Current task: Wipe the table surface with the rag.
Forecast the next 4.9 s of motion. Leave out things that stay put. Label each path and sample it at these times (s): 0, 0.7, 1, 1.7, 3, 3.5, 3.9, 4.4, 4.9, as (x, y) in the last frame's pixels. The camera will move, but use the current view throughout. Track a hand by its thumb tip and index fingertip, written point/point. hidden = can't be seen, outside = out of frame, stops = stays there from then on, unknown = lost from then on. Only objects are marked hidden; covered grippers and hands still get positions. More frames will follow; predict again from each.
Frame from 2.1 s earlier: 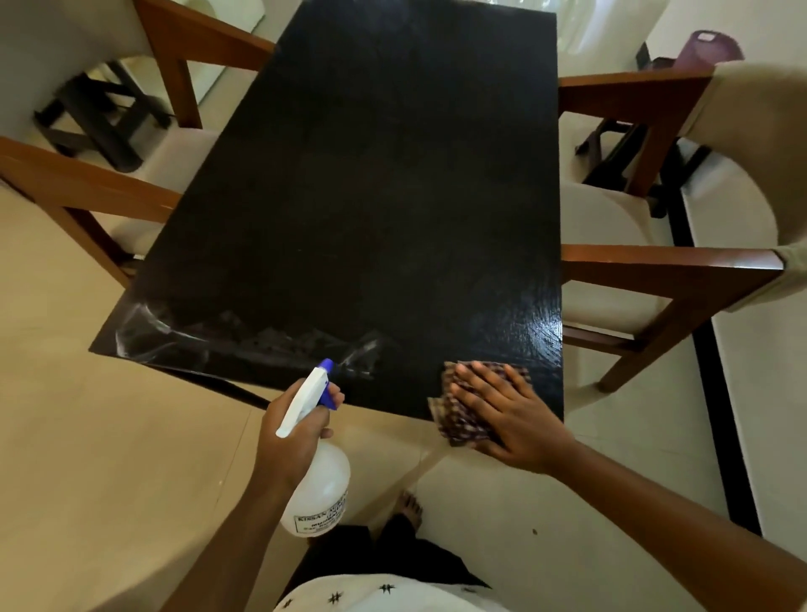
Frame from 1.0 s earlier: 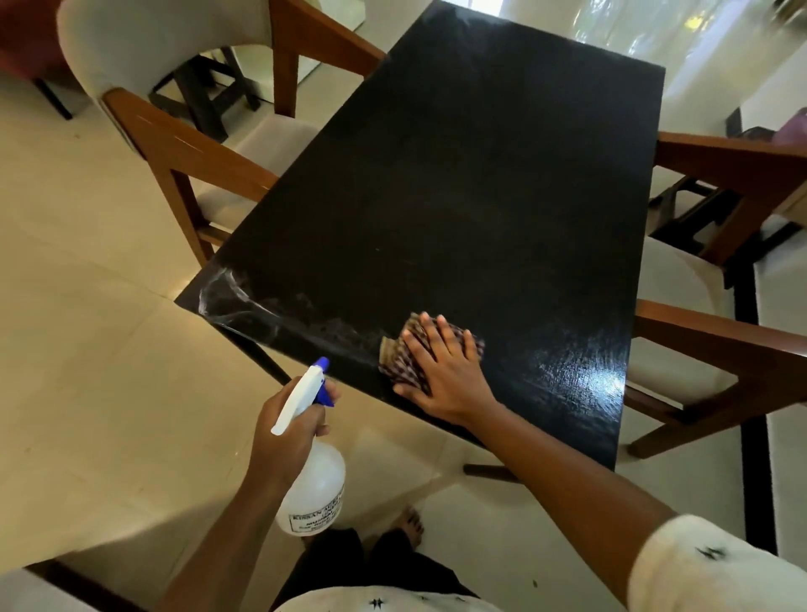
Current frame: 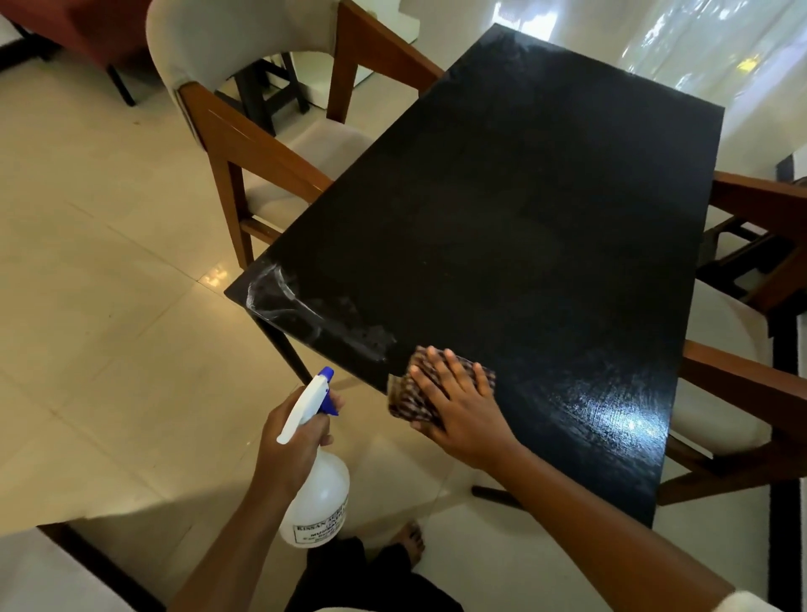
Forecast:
white spray bottle with blue nozzle: (314, 474) (301, 478) (294, 476) (230, 399) (185, 397) (177, 352) (170, 347) (162, 354) (172, 339)
checkered rag: (439, 386) (437, 358) (446, 378) (351, 324) (330, 315) (325, 312) (277, 246) (337, 323) (264, 295)
left hand: (326, 419)/(342, 398) (318, 417)/(333, 397) (316, 400)/(319, 390) (239, 349)/(255, 334) (210, 339)/(216, 327) (178, 311)/(195, 296) (170, 307)/(189, 295) (161, 314)/(181, 301) (176, 303)/(192, 284)
right hand: (415, 420)/(417, 366) (423, 365)/(420, 330) (438, 394)/(430, 345) (334, 353)/(327, 310) (305, 348)/(308, 303) (300, 342)/(304, 300) (244, 261)/(255, 239) (322, 351)/(316, 318) (255, 331)/(234, 289)

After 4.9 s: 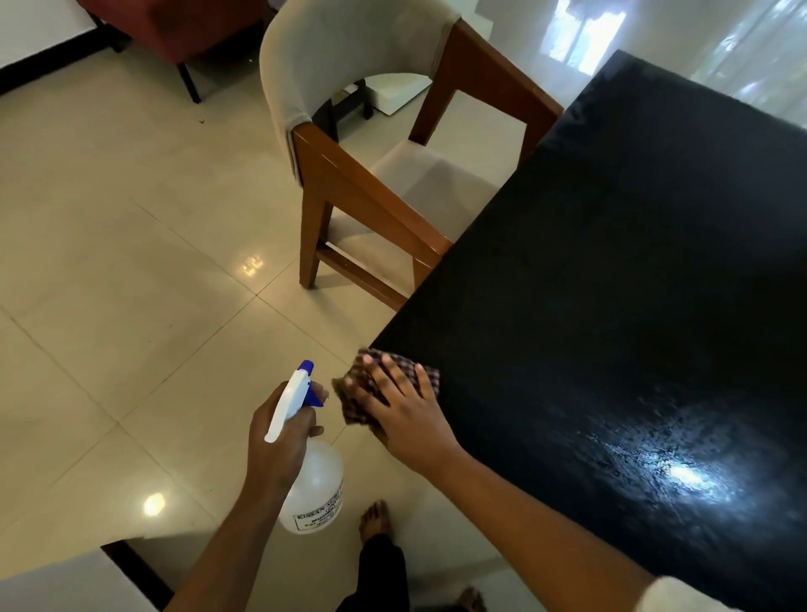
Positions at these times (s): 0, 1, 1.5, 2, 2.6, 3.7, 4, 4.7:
white spray bottle with blue nozzle: (310, 464) outside outside outside outside outside outside outside
checkered rag: (386, 386) outside (614, 386) (686, 470) outside outside outside outside
left hand: (311, 415)/(329, 392) (577, 581)/(578, 541) (631, 588)/(624, 544) (650, 562)/(644, 519) outside outside outside outside
right hand: (375, 428)/(355, 379) outside (636, 400)/(606, 369) (692, 493)/(654, 463) outside outside outside outside

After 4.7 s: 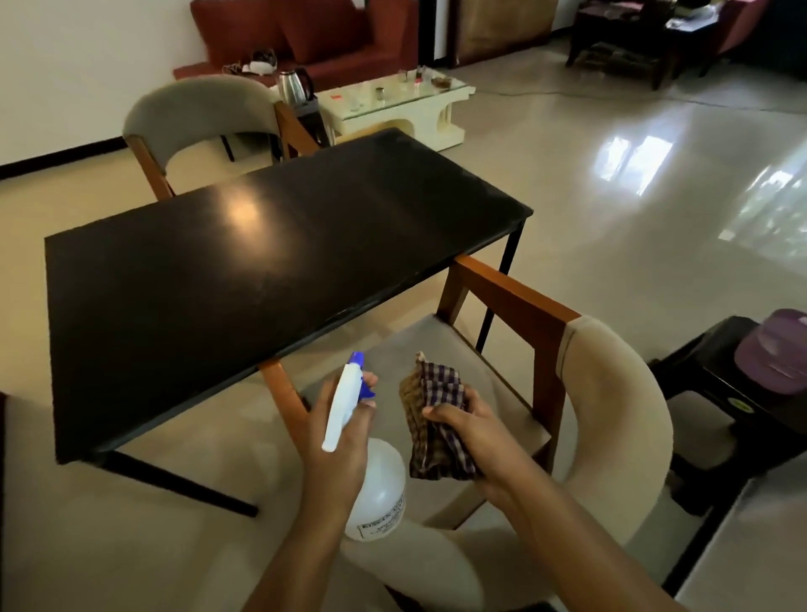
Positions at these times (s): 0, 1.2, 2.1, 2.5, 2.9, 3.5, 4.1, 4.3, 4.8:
white spray bottle with blue nozzle: (369, 468) (514, 333) (501, 261) (562, 218) (574, 194) (540, 161) (532, 154) (536, 160) (546, 158)
checkered rag: (440, 419) (451, 249) (403, 272) (461, 247) (525, 195) (452, 216) (398, 165) (413, 185) (522, 185)
left hand: (376, 398)/(359, 377) (490, 306)/(459, 314) (475, 259)/(462, 262) (545, 214)/(537, 220) (560, 191)/(555, 203) (533, 170)/(536, 161) (524, 148)/(529, 170) (530, 160)/(532, 172) (547, 166)/(541, 161)
right hand: (421, 410)/(435, 384) (469, 266)/(446, 272) (423, 279)/(411, 288) (469, 243)/(460, 253) (528, 195)/(526, 208) (464, 215)/(460, 223) (399, 163)/(390, 167) (423, 187)/(406, 187) (524, 183)/(522, 191)

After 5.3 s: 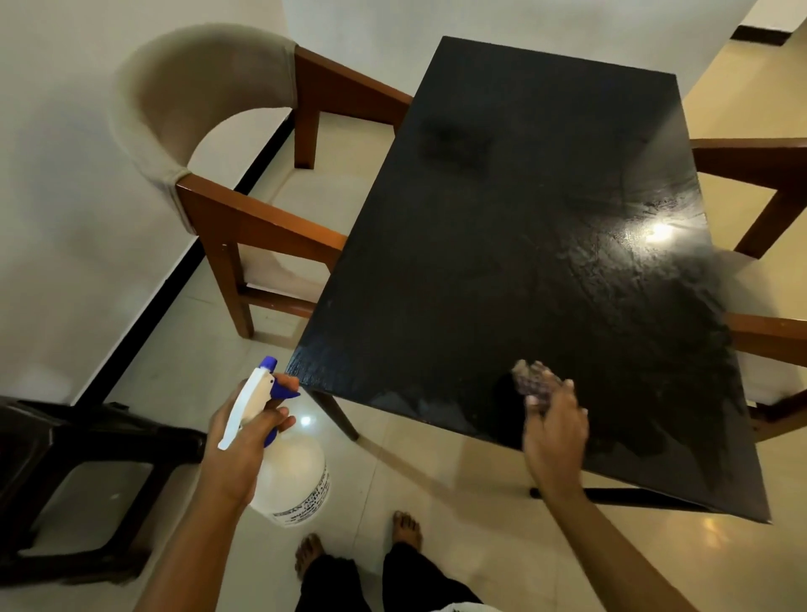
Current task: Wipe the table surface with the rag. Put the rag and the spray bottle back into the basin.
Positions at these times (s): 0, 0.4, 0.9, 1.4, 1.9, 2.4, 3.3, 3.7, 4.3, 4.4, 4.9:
white spray bottle with blue nozzle: (285, 462) (256, 478) (311, 517) outside (533, 548) (553, 516) outside outside outside outside outside
checkered rag: (538, 385) (306, 373) (553, 441) (753, 542) (686, 394) (699, 410) (124, 412) outside outside outside outside
left hand: (286, 406)/(285, 377) (254, 422)/(243, 397) (325, 449)/(312, 428) (409, 595)/(421, 546) (547, 494)/(549, 454) (555, 460)/(556, 430) outside outside outside outside outside
right hand: (534, 400)/(545, 378) (302, 400)/(291, 362) (563, 479)/(553, 440) (769, 565)/(773, 538) (691, 417)/(684, 383) (708, 413)/(711, 381) (110, 399)/(99, 394) outside outside outside outside

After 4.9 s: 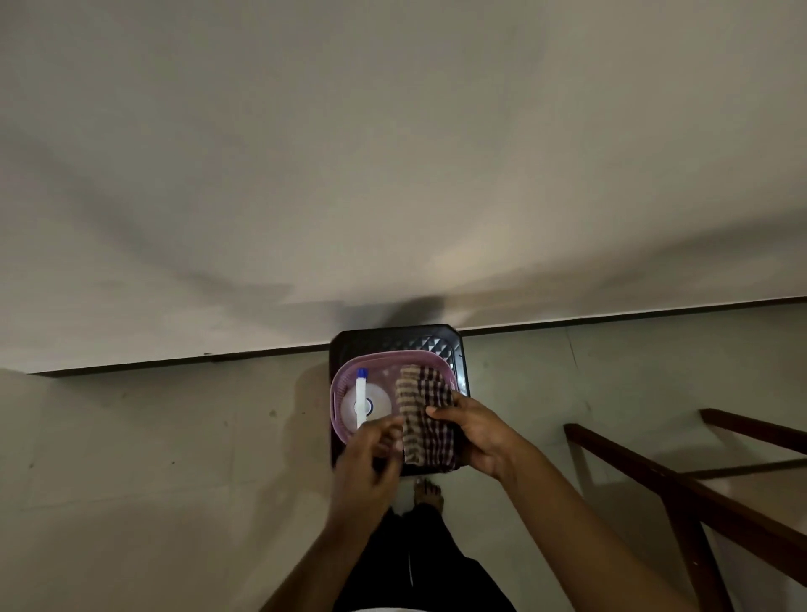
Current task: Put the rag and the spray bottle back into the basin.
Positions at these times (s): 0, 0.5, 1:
left hand: (399, 440)/(403, 417) (403, 405)/(410, 394) (341, 408)/(348, 394)
right hand: (425, 416)/(419, 401) (456, 376)/(454, 374) (438, 390)/(438, 386)

